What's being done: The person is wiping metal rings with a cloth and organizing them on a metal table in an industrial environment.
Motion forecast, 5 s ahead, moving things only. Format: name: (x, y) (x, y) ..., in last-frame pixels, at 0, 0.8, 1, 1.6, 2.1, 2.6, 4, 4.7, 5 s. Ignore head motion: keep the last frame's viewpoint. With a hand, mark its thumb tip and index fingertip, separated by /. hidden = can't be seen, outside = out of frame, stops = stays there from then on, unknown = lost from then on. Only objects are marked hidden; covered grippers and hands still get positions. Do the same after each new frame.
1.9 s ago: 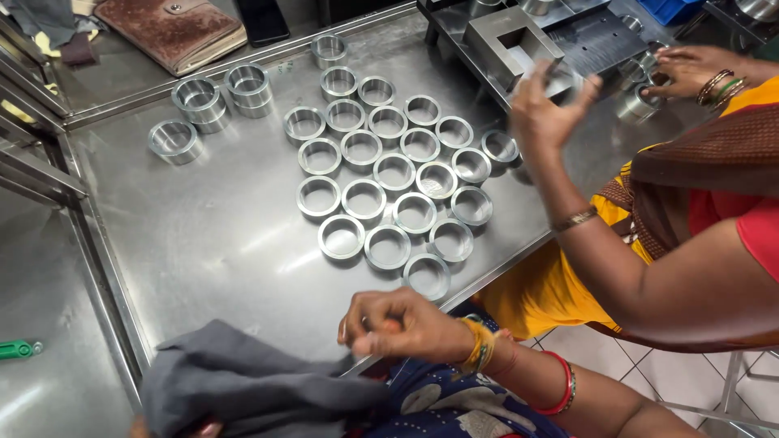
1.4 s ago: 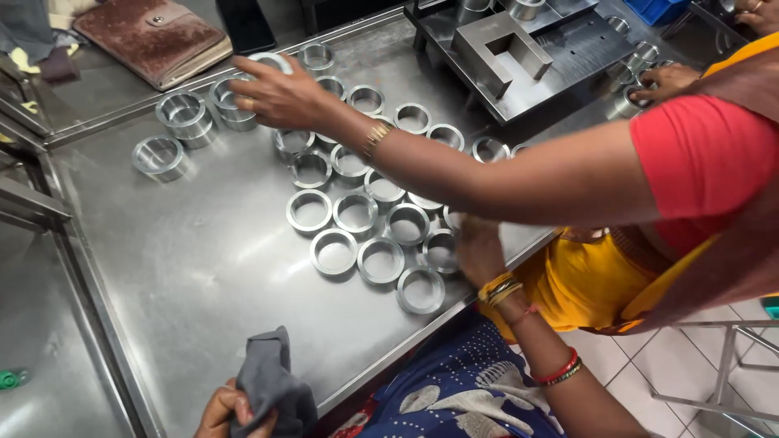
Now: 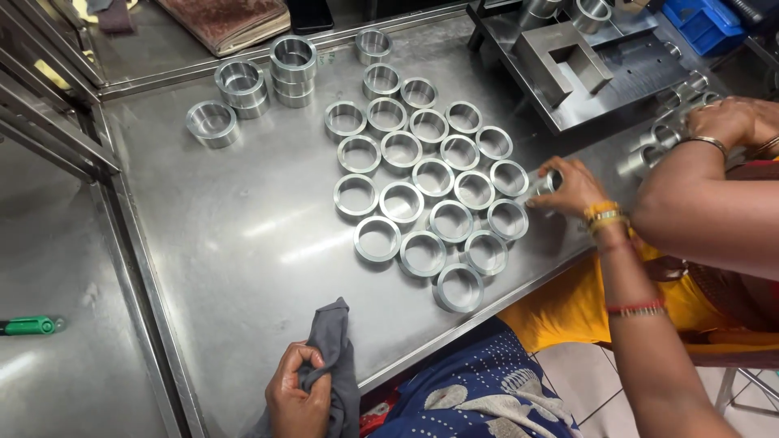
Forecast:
grey cloth: (331, 365) (332, 360) (333, 356) (334, 353) (338, 370) (377, 422) (575, 360) (558, 368) (555, 363)
shiny metal ring: (544, 185) (282, 121) (266, 116) (274, 86) stops
shiny metal ring: (355, 196) (355, 196) (355, 196) (355, 196) (355, 196) (355, 196) (338, 207) (396, 214) (266, 153)
shiny metal ring: (377, 240) (377, 240) (377, 240) (377, 240) (377, 240) (377, 240) (377, 240) (396, 225) (269, 165)
left hand: (319, 371)/(316, 366) (318, 374)/(316, 367) (316, 376)/(315, 369) (317, 373)/(318, 367) (328, 368)/(324, 342) outside/(321, 396) (349, 230)/(329, 215) (390, 240)/(385, 187) (296, 174)/(238, 134)
right hand: (530, 205)/(539, 172) (282, 152)/(288, 98) (263, 144)/(269, 82) (302, 164)/(300, 134) (368, 369)/(369, 349) outside/(387, 391) (589, 316)/(569, 325) (567, 322)/(550, 326) (564, 315)/(555, 325)

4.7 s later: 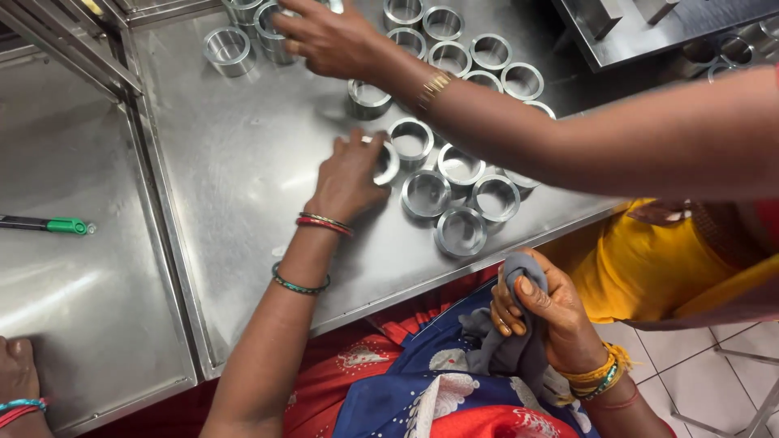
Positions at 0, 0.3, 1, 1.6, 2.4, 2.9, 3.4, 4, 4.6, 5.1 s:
grey cloth: (511, 326) (514, 323) (505, 321) (521, 317) (498, 316) (499, 313) (515, 311) (510, 317) (511, 322) (516, 320)
shiny metal ring: (381, 159) (264, 90) (249, 56) stops
shiny metal ring: (385, 173) (269, 103) (260, 82) stops
shiny metal ring: (426, 195) (426, 195) (421, 197) (251, 96) (219, 17) (211, 26) stops
shiny metal ring: (461, 231) (461, 231) (461, 231) (461, 231) (461, 231) (461, 231) (457, 225) (381, 176) (380, 174) (297, 145)
left hand: (380, 189)/(378, 134) (300, 118)/(243, 71) (404, 236)/(404, 207) (283, 102)/(227, 74) (230, 22)/(221, 20) (201, 22)/(198, 9) (460, 258)/(470, 185) (404, 204)/(369, 132) (408, 203)/(366, 129) (327, 156)/(277, 113)
right hand: (526, 280)/(514, 286) (530, 275)/(523, 287) (509, 278)/(508, 287) (532, 262)/(531, 269) (506, 262)/(503, 268) (501, 259)/(498, 264) (538, 243)/(536, 244) (518, 253)/(518, 253) (517, 258)/(516, 258) (518, 259)/(518, 261)

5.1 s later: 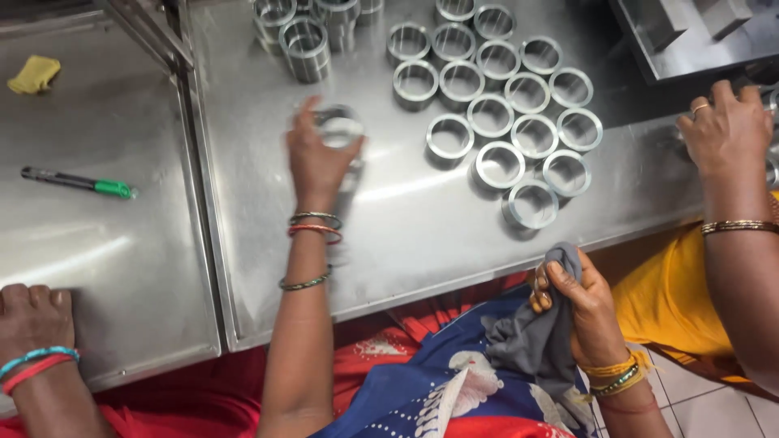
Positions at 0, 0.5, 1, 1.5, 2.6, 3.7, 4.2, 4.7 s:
grey cloth: (542, 326) (531, 324) (525, 318) (529, 323) (522, 315) (532, 309) stops
shiny metal ring: (337, 129) (252, 62) stops
shiny metal ring: (449, 137) (449, 137) (412, 133) (412, 139) (437, 148) (388, 123) stops
shiny metal ring: (499, 165) (499, 165) (499, 165) (499, 165) (499, 165) (447, 154) (440, 159) (434, 166)
left hand: (361, 144)/(318, 97) (286, 119)/(255, 83) (436, 171)/(413, 151) (425, 175)/(410, 100) (459, 193)/(442, 104) (469, 188)/(458, 183) (440, 190)/(449, 180) (429, 193)/(429, 187)
right hand: (549, 264)/(549, 266) (545, 258)/(540, 259) (546, 257)/(542, 258) (540, 258)/(536, 261) (527, 255)/(527, 256) (545, 247)/(546, 248) (543, 244)/(543, 245) (537, 247)/(537, 247)

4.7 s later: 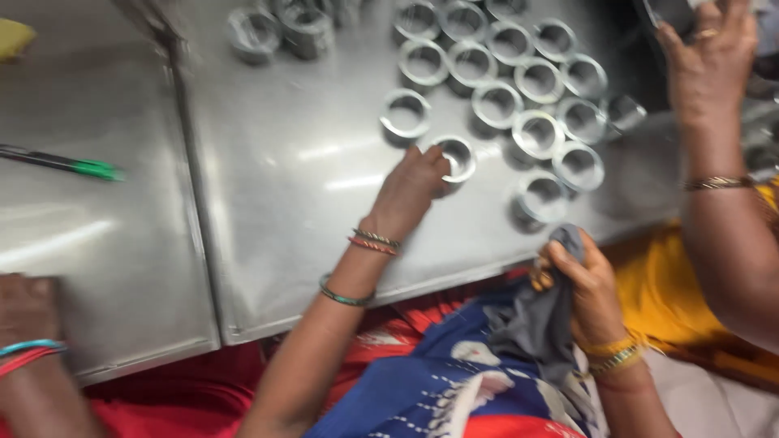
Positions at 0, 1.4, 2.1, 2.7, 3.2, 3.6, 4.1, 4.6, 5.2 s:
grey cloth: (538, 310) (536, 308) (536, 312) (538, 312) (530, 315) (529, 304) (524, 296) (532, 292) (556, 305)
shiny metal ring: (452, 159) (461, 133) (456, 167) (455, 168) (333, 82) outside outside outside outside
shiny metal ring: (542, 198) (542, 198) (542, 198) (542, 198) (542, 198) (542, 198) (542, 198) (542, 198) (458, 192)
left hand: (439, 185)/(439, 179) (461, 171)/(473, 154) (475, 194)/(472, 171) (437, 187)/(449, 179) (344, 106)/(324, 93) (235, 24)/(212, 11) outside (401, 86)/(419, 74) (483, 220)/(472, 212)
right hand: (550, 246)/(549, 246) (566, 244)/(564, 245) (555, 250)/(555, 251) (550, 249)/(550, 250) (539, 246)/(539, 246) (545, 244)/(543, 245) (543, 236)/(543, 232) (553, 235)/(554, 233) (588, 249)/(590, 248)

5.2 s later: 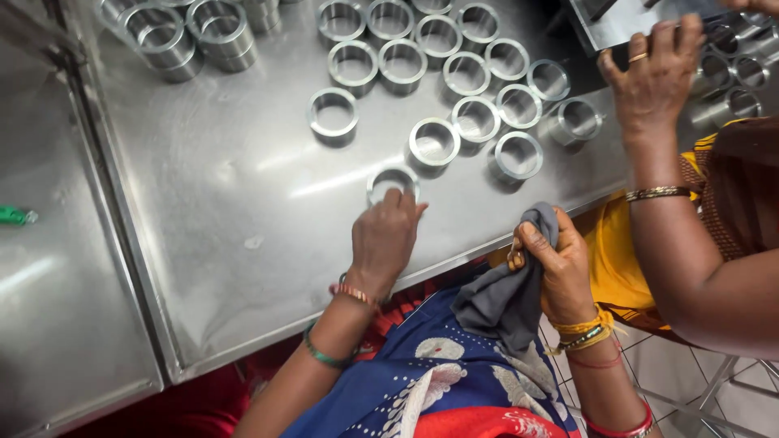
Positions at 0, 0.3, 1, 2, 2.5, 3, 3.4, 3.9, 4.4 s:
grey cloth: (505, 286) (513, 275) (486, 259) (484, 224) (512, 266) (511, 272) (503, 269) (414, 286) (415, 290)
shiny metal ring: (393, 189) (397, 181) (383, 188) (383, 188) (383, 188) (382, 182) (375, 205) (396, 238) (395, 227)
shiny metal ring: (475, 119) (475, 119) (403, 95) (198, 9) (207, 32) stops
shiny metal ring: (517, 157) (517, 157) (517, 157) (517, 157) (474, 176) (443, 195) stops
left hand: (426, 212)/(414, 205) (390, 186)/(389, 162) (385, 111)/(394, 97) (255, 9)/outside (465, 205)/(468, 201) (395, 201)/(402, 185) (371, 235)/(377, 222) (390, 277)/(390, 260) (392, 271)/(388, 248)
right hand: (526, 226)/(528, 225) (528, 199)/(534, 197) (471, 228)/(477, 225) (466, 219)/(476, 214) (525, 233)/(531, 233) (518, 227)/(525, 225) (500, 229)/(506, 215) (391, 242)/(381, 213) (406, 240)/(390, 210)

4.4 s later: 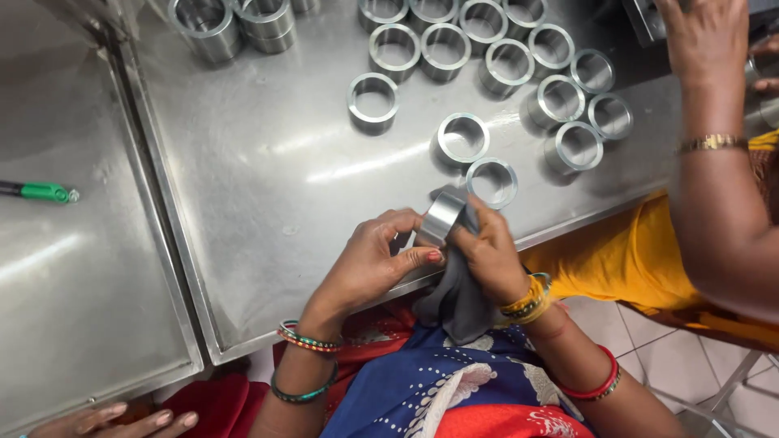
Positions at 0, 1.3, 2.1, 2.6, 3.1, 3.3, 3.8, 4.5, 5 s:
grey cloth: (458, 280) (471, 251) (475, 250) (468, 252) (426, 290) (441, 303) (465, 291) (471, 277) (472, 274)
shiny metal ring: (442, 215) (442, 175) (441, 168) (434, 172) (420, 183) (391, 189) (379, 186) (357, 202) (345, 184)
left hand: (442, 259)/(437, 235) (422, 192)/(425, 136) (433, 201)/(429, 138) (423, 171)/(429, 141) (425, 185)/(419, 125) (379, 187)/(395, 100) (386, 185)/(380, 134) (392, 236)/(325, 148) (379, 207)/(311, 136)
right hand: (452, 229)/(437, 198) (462, 205)/(474, 166) (456, 205)/(470, 165) (442, 206)/(456, 177) (424, 263)/(404, 217) (452, 306)/(423, 287) (473, 274)/(458, 253) (480, 259)/(466, 235) (480, 255)/(468, 232)

